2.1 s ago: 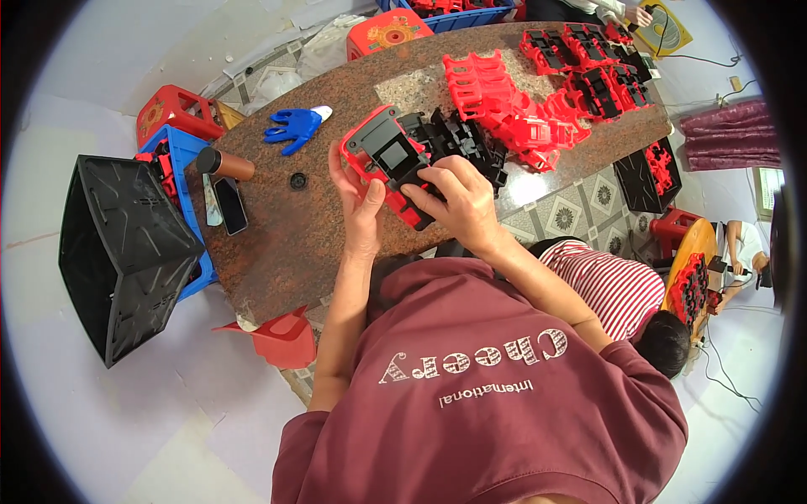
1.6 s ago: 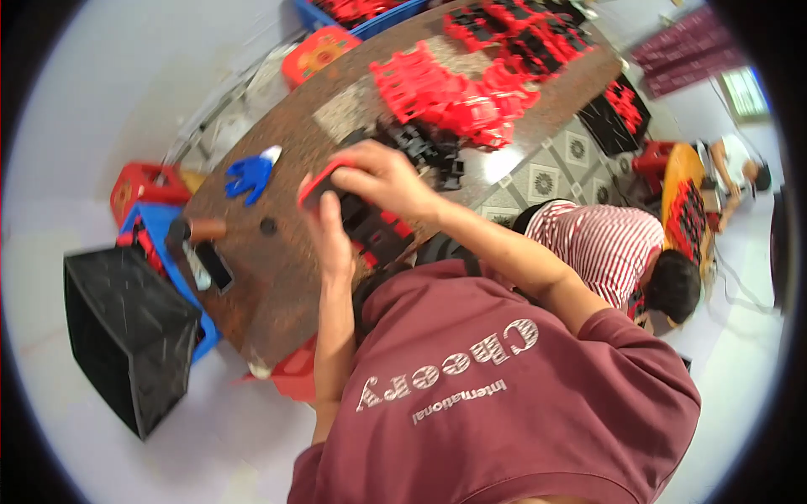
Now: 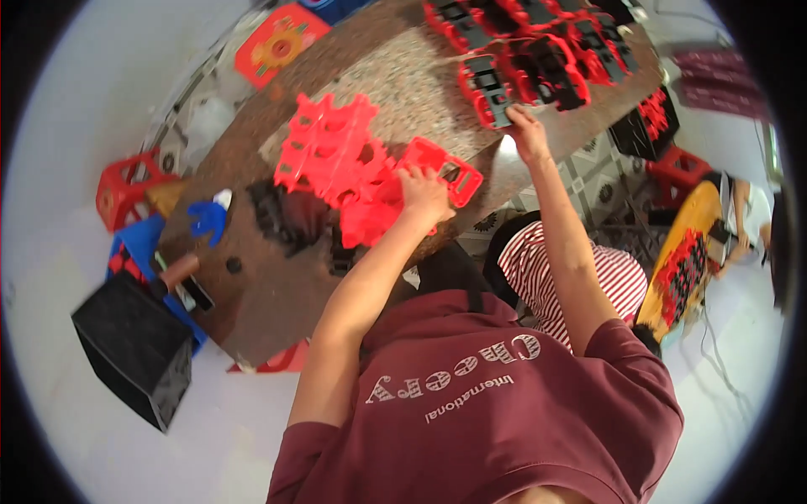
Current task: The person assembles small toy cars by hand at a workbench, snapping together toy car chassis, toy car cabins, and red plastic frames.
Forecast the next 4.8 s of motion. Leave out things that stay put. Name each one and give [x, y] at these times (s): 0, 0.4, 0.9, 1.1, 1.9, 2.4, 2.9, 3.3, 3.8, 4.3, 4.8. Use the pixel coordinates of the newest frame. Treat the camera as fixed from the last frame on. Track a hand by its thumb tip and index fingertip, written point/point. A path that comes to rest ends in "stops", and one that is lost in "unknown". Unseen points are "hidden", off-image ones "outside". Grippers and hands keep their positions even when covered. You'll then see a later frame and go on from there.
red toy car body: hidden hidden hidden hidden [298, 206] [260, 346] [253, 325] [248, 335] [239, 322] [246, 345] [244, 342]
black toy car chassis: hidden hidden hidden hidden hidden [270, 215] [234, 330] [252, 352] [259, 349] [237, 361] [237, 363]
left hand: [447, 213]/[433, 186] [283, 232]/[265, 230] [297, 279]/[280, 267] [290, 253]/[269, 239] [283, 274]/[273, 225] [254, 374]/[251, 330] [250, 337]/[240, 295] [248, 349]/[236, 292] [241, 335]/[227, 287] [248, 360]/[223, 300] [234, 346]/[220, 300]
right hand: [507, 109]/[504, 104] [358, 217]/[352, 204] [282, 170]/[277, 144] [342, 111]/[378, 71] [361, 257]/[359, 255] [278, 224]/[265, 214] [264, 327]/[244, 304] [266, 323]/[239, 329] [282, 321]/[259, 317] [270, 354]/[270, 345] [268, 350]/[264, 340]

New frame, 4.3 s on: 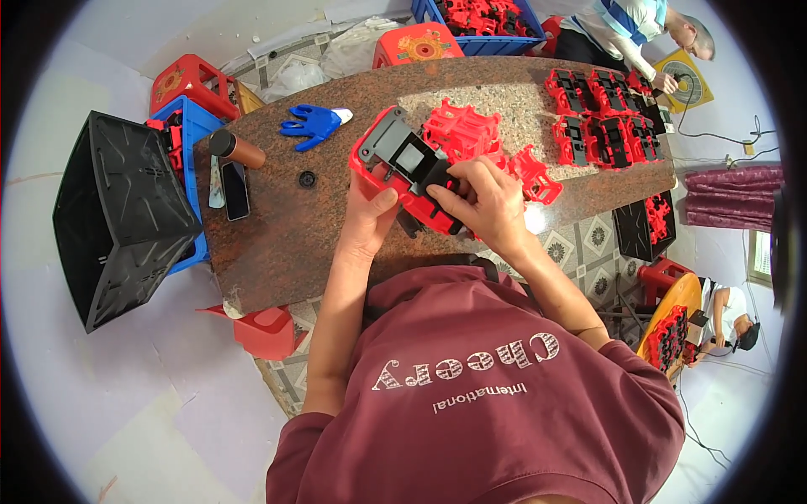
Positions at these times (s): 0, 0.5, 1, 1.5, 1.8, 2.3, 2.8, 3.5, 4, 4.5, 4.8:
red toy car body: [401, 179] [393, 179] [460, 145] [540, 108] [527, 99] [543, 94] stops
black toy car chassis: [417, 166] [404, 175] [461, 146] [540, 107] [530, 99] [550, 91] stops
red toy car body: [533, 175] [533, 175] [533, 175] [533, 175] [533, 175] [533, 175] [535, 182] [365, 246] [361, 218] [363, 193] [370, 194]
black toy car chassis: hidden hidden hidden hidden hidden hidden hidden [395, 150] [362, 195] [380, 164] [379, 190]
left hand: [397, 192]/[377, 142] [376, 179]/[367, 144] [437, 106]/[432, 104] [527, 81]/[504, 82] [533, 90]/[515, 80] [531, 91]/[505, 77] [436, 183]/[426, 169] [357, 268]/[348, 226] [349, 217]/[352, 194] [358, 200]/[348, 164] [367, 200]/[347, 155]
right hand: [434, 194]/[455, 176] [426, 194]/[446, 172] [524, 156]/[489, 134] [544, 130]/[540, 130] [556, 152]/[557, 153] [569, 158]/[571, 166] [545, 198]/[548, 192] [396, 141]/[380, 134] [400, 193]/[390, 178] [411, 189]/[396, 172] [415, 213]/[393, 197]

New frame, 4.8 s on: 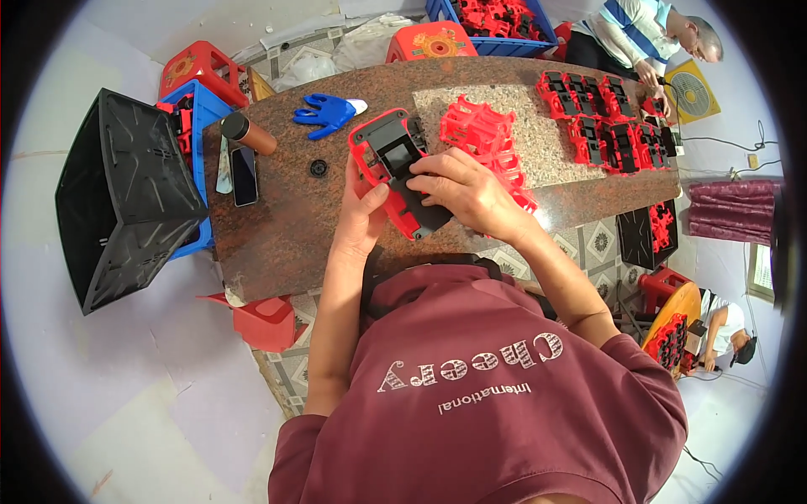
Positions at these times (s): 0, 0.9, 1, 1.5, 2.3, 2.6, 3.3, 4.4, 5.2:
red toy car body: [391, 179] [437, 168] [461, 158] [548, 149] [564, 142] stops
black toy car chassis: [406, 171] [438, 171] [462, 160] [552, 149] [571, 141] stops
red toy car body: hidden hidden hidden hidden hidden [479, 135] [364, 219] [360, 226] [393, 187]
black toy car chassis: hidden hidden hidden hidden [418, 138] [418, 138] [418, 141] [367, 153] [402, 166]
left hand: [387, 185]/[365, 142] [430, 158]/[413, 128] [451, 145]/[427, 123] [534, 188]/[528, 168] [451, 161]/[439, 153] [471, 157]/[457, 132] [351, 226]/[340, 213] [341, 228]/[346, 212] [381, 177]/[376, 145]
right hand: [434, 201]/[414, 183] [448, 172]/[453, 130] [484, 172]/[486, 136] [556, 166]/[558, 163] [499, 109]/[522, 105] [504, 126]/[508, 128] [419, 154]/[414, 146] [376, 168]/[377, 139] [405, 161]/[382, 142]

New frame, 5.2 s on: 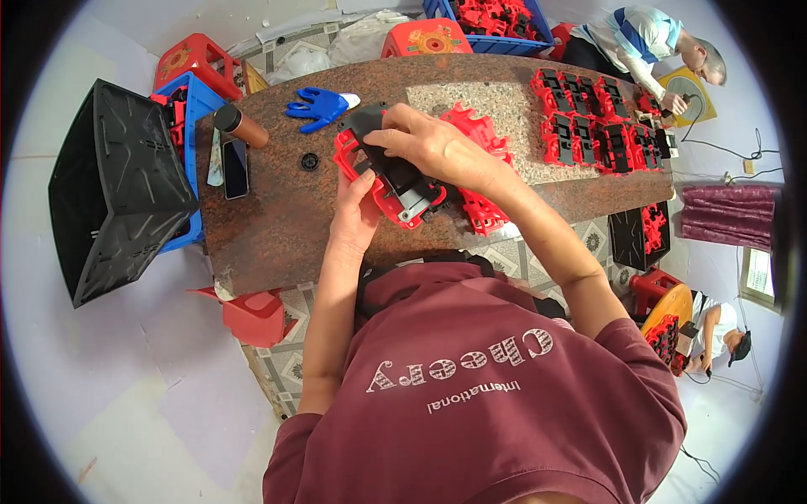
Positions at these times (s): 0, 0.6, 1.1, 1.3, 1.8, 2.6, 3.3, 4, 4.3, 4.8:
red toy car body: [382, 180] [380, 172] [392, 172] [416, 164] [516, 93] [533, 96] stops
black toy car chassis: [391, 159] [401, 149] [398, 173] [419, 166] [516, 92] [539, 93] stops
red toy car body: hidden hidden hidden hidden hidden hidden [465, 128] [367, 157] [342, 197] [365, 187]
black toy car chassis: hidden hidden hidden hidden hidden hidden hidden [441, 163] [438, 161] [376, 181]
left hand: [370, 170]/[366, 138] [376, 173]/[352, 138] [380, 163]/[348, 133] [410, 139]/[393, 120] [506, 64]/[492, 61] [514, 61]/[493, 55] [385, 179]/[375, 172] [345, 152]/[348, 139] [298, 190]/[317, 176] [324, 174]/[330, 139]
right hand: [394, 153]/[371, 135] [419, 173]/[446, 165] [419, 167]/[439, 147] [426, 151]/[436, 114] [543, 112]/[530, 101] [519, 174]/[513, 168] [427, 164]/[437, 142] [423, 174]/[426, 168] [427, 181]/[429, 171] [410, 210]/[396, 188]

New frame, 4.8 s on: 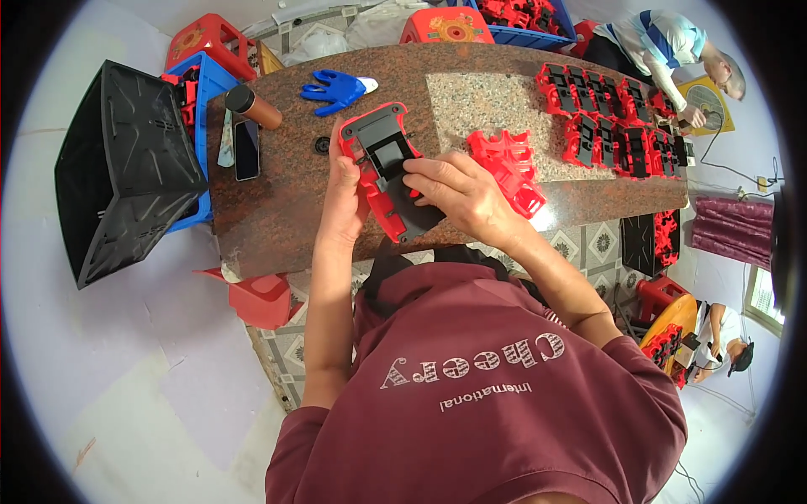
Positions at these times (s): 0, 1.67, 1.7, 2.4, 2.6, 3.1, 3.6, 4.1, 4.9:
red toy car body: [382, 176] [516, 96] [516, 95] [534, 97] stops
black toy car chassis: [395, 171] [523, 95] [523, 94] [541, 95] stops
red toy car body: hidden hidden hidden [510, 190] [510, 190] [510, 190] [490, 216] [473, 203] [450, 154]
black toy car chassis: hidden hidden hidden [386, 170] [377, 177] [564, 149] [561, 148] [479, 140] [474, 148]
left hand: [340, 161]/[347, 124] [514, 86]/[499, 75] [516, 87]/[502, 74] [338, 167]/[324, 165] [326, 176]/[315, 173] [486, 178]/[451, 189] [476, 171]/[496, 187] [475, 215]/[447, 157] [427, 136]/[416, 112]
right hand: [427, 203]/[415, 180] [556, 158]/[551, 154] [555, 163]/[550, 159] [399, 179]/[388, 167] [379, 180]/[372, 172] [576, 148]/[575, 139] [557, 163]/[561, 143] [481, 156]/[471, 162] [483, 166]/[509, 171]

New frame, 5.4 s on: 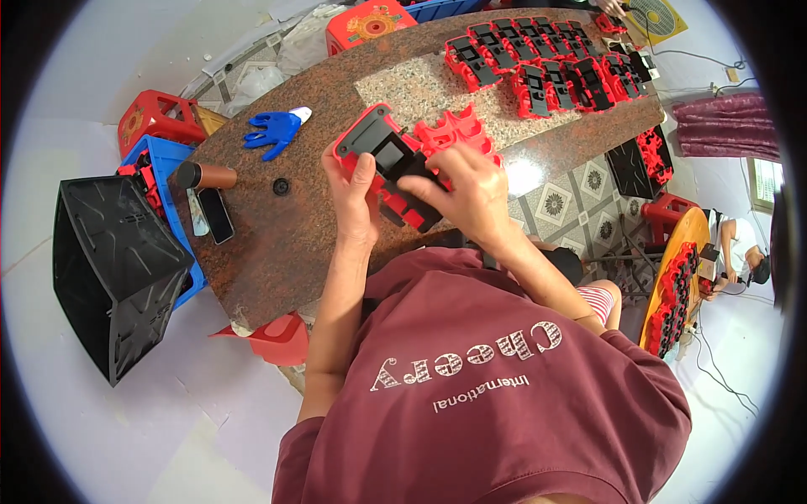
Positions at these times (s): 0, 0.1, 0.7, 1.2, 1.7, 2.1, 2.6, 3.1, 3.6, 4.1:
red toy car body: [385, 174] [391, 176] [487, 133] [501, 123] [497, 124] [502, 111] [519, 109] stops
black toy car chassis: [396, 165] [396, 175] [484, 136] [505, 122] [501, 123] [507, 109] [524, 107] stops
black toy car chassis: [419, 166] [419, 166] [419, 166] [419, 166] [419, 166] [419, 166] [419, 166] [421, 185] [528, 167] [460, 170]
red toy car body: hidden hidden hidden hidden hidden hidden [477, 176] [477, 176] [460, 172] [366, 157]
stack of red toy car bodies: [454, 136] [454, 136] [454, 136] [454, 136] [454, 136] [454, 136] [454, 136] [454, 136] [465, 152] [383, 143]
left hand: [363, 159]/[347, 137] [361, 157]/[353, 140] [487, 132]/[467, 100] [509, 107]/[473, 104] [503, 112]/[481, 110] [510, 106]/[481, 103] [438, 180]/[436, 169] [394, 152]/[382, 145] [425, 148]/[419, 145] [423, 174]/[402, 131]
right hand: [413, 175]/[439, 165] [421, 157]/[446, 131] [493, 176]/[510, 127] [588, 105]/[613, 84] [612, 99]/[614, 97] [603, 90]/[607, 90] [496, 163]/[492, 151] [407, 229]/[399, 209] [517, 178]/[527, 163] [413, 141]/[421, 120]

